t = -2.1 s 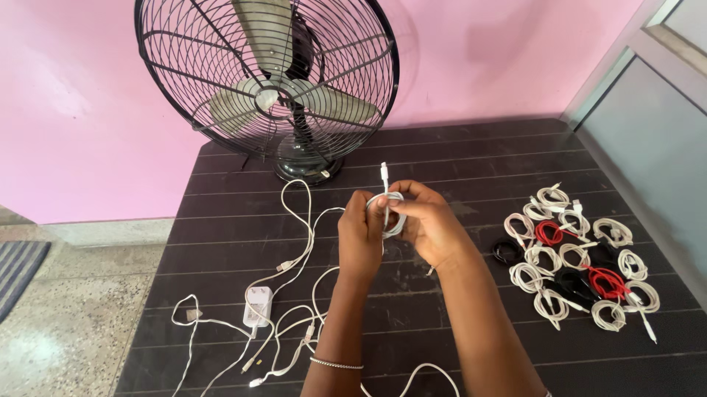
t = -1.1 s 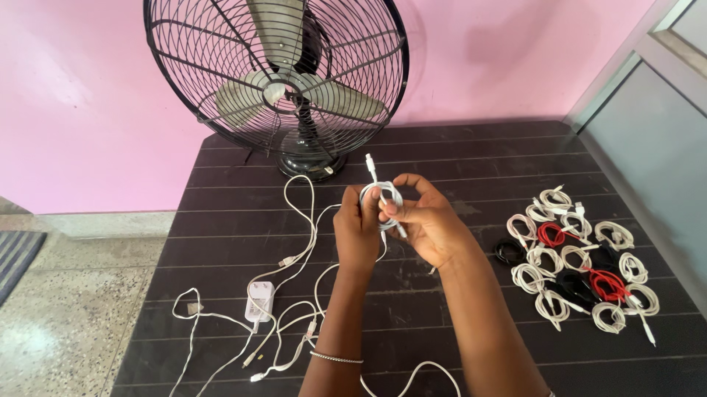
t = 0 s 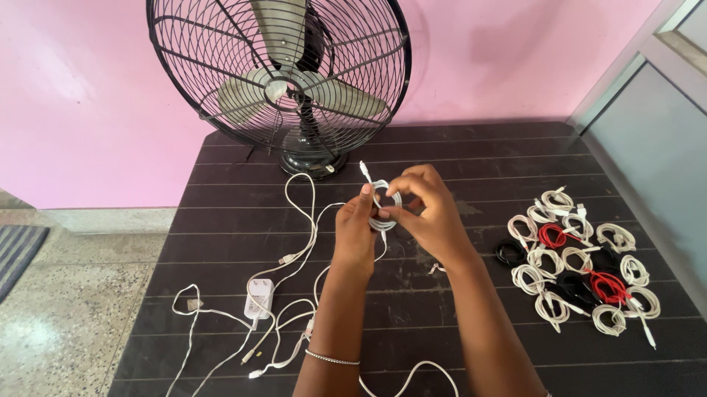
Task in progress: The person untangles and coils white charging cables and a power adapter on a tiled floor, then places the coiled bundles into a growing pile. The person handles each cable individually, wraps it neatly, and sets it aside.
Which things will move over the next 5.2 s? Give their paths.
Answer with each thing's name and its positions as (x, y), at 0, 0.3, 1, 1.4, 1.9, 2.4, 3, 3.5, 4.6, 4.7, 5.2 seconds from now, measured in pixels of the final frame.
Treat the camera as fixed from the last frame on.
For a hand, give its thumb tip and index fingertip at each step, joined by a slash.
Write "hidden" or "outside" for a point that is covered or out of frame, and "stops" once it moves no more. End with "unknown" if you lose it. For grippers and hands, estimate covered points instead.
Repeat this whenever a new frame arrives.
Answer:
small coiled white cable: (383, 205) (380, 195) (395, 211) (395, 210) (389, 197) (394, 198) (408, 196) (422, 199) (512, 220) (521, 219) (531, 199)
left hand: (365, 185)/(378, 202) (363, 184)/(377, 205) (394, 195)/(390, 210) (382, 192)/(395, 208) (380, 191)/(398, 203) (392, 209)/(399, 193) (386, 199)/(385, 187) (400, 203)/(398, 191) (482, 222)/(477, 206) (489, 222)/(484, 208) (507, 208)/(503, 200)
right hand: (379, 212)/(390, 194) (377, 213)/(385, 208) (413, 195)/(415, 210) (412, 184)/(398, 203) (392, 213)/(389, 202) (411, 192)/(408, 183) (423, 193)/(419, 185) (442, 198)/(439, 193) (518, 236)/(519, 222) (526, 234)/(528, 221) (530, 216)/(532, 208)

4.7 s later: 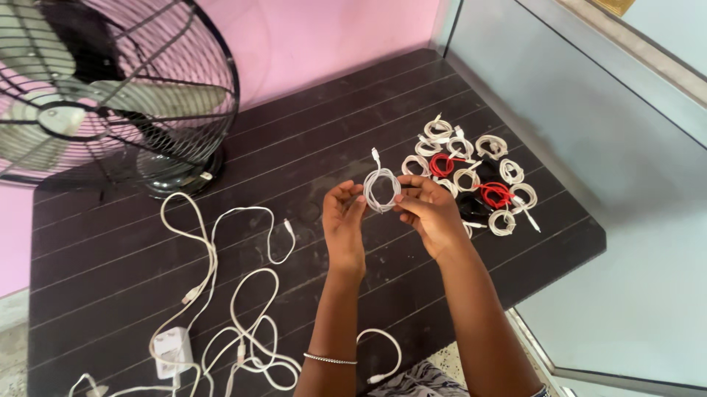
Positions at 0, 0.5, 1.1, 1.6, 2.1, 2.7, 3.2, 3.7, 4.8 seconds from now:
small coiled white cable: (381, 190) (397, 156) (397, 147) (394, 146) (398, 140) (392, 150) stops
thin white charging cable: (232, 210) (232, 210) (232, 210) (232, 210) (232, 210) (232, 210) (276, 251) (254, 225) (228, 189)
left hand: (360, 198)/(352, 183) (384, 168)/(379, 161) (382, 151)/(380, 148) (376, 152)/(375, 151) (380, 153)/(382, 152) (288, 214)/(289, 204) (249, 249)/(254, 242) (247, 249)/(235, 221) (177, 206)/(186, 222)
right hand: (397, 197)/(397, 181) (408, 168)/(408, 158) (404, 159)/(405, 152) (399, 153)/(400, 151) (390, 161)/(395, 155) (305, 211)/(299, 209) (270, 265)/(265, 257) (249, 235)/(243, 227) (209, 205)/(203, 195)

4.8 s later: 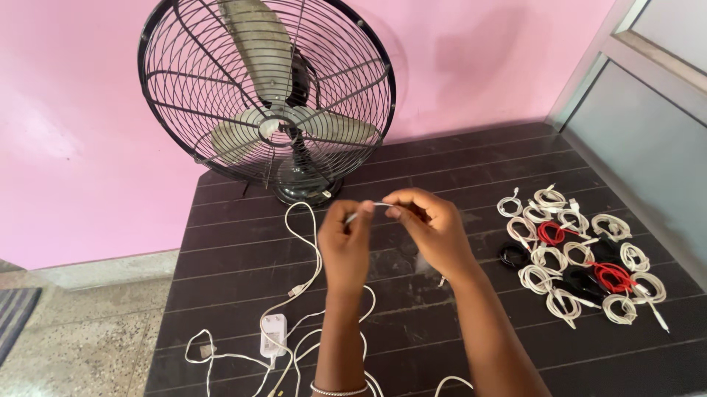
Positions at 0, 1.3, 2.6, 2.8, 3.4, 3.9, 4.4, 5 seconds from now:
thin white charging cable: (378, 204) (413, 203) (387, 205) (385, 208) (368, 197) (382, 231) (404, 236) (381, 221)
left hand: (369, 203)/(366, 218) (380, 219)/(380, 233) (364, 209)/(374, 224) (352, 208)/(361, 225) (345, 208)/(355, 186) (384, 222)/(390, 211) (400, 218)/(417, 240) (399, 217)/(390, 208)
right hand: (393, 208)/(388, 200) (461, 187)/(462, 186) (408, 211)/(400, 216) (429, 203)/(422, 216) (414, 212)/(413, 212) (395, 250)/(392, 243) (399, 242)/(394, 224) (404, 208)/(406, 205)

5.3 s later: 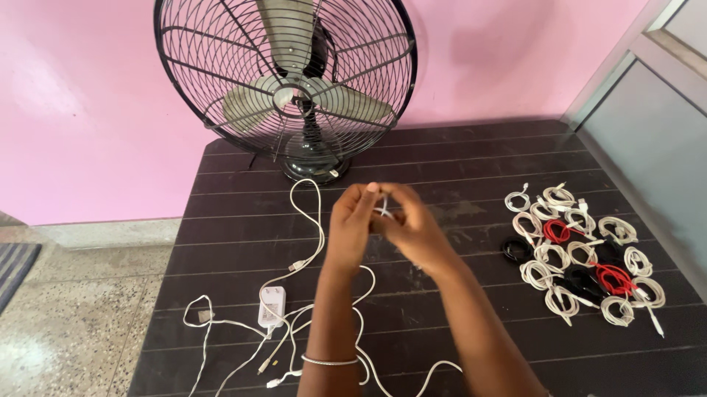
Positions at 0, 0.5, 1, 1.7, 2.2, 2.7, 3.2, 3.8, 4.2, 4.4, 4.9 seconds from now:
thin white charging cable: (382, 206) (298, 265) (324, 313) stops
white power adapter with cord: (272, 305) (272, 305) (264, 301) (257, 312) (231, 276) (167, 233) (303, 210) (427, 190) (456, 164) (430, 165) (467, 174)
left hand: (371, 188)/(383, 201) (292, 232)/(296, 244) (267, 280)/(261, 279) (294, 290)/(271, 279) (280, 265)/(247, 262) (264, 195)/(250, 196) (334, 190)/(333, 196) (403, 195)/(398, 196) (393, 182)/(403, 178) (378, 180)/(384, 176) (410, 194)/(392, 189)
right hand: (373, 217)/(371, 195) (309, 262)/(308, 268) (279, 320)/(291, 286) (330, 266)/(335, 266) (340, 262)/(339, 259) (324, 221)/(329, 202) (374, 210)/(372, 214) (442, 183)/(437, 195) (415, 200)/(403, 184) (399, 227)/(396, 221) (410, 228)/(413, 228)

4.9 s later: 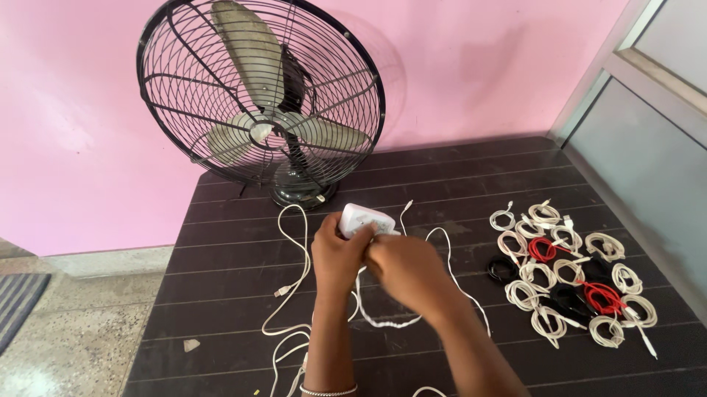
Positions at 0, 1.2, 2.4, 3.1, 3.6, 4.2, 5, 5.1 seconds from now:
white power adapter with cord: (367, 224) (375, 224) (343, 211) (358, 209) (390, 249) (394, 285) (386, 305) (386, 305)
left hand: (371, 226)/(356, 221) (381, 224)/(368, 205) (335, 205)/(334, 201) (363, 207)/(366, 197) (374, 251)/(393, 229) (385, 224)/(389, 247) (401, 232)/(401, 262) (386, 221)/(388, 255)
right hand: (369, 261)/(373, 260) (414, 224)/(408, 196) (421, 209)/(417, 208) (407, 213)/(409, 215) (421, 207)/(414, 208) (403, 223)/(406, 226) (400, 220)/(406, 219) (399, 219)/(405, 215)

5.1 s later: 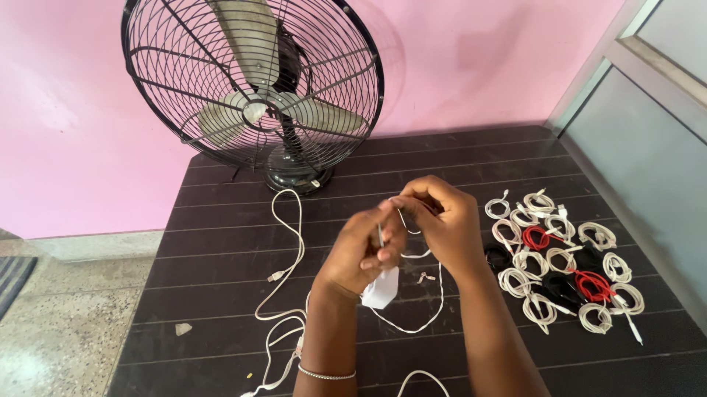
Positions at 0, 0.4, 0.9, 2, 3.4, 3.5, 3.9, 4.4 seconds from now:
white power adapter with cord: (381, 287) (384, 253) (382, 262) (388, 297) (389, 275) (396, 276) (385, 291) (380, 260)
left hand: (383, 203)/(384, 237) (330, 187)/(357, 169) (336, 185)/(375, 171) (424, 239)/(447, 240) (374, 196)/(412, 203) (384, 194)/(424, 236) (420, 231)/(423, 261) (331, 187)/(370, 171)
right hand: (396, 201)/(402, 198) (392, 218)/(391, 213) (379, 242)/(386, 236) (430, 219)/(430, 216) (393, 242)/(392, 234) (396, 239)/(396, 233) (417, 217)/(423, 215) (392, 219)/(387, 211)

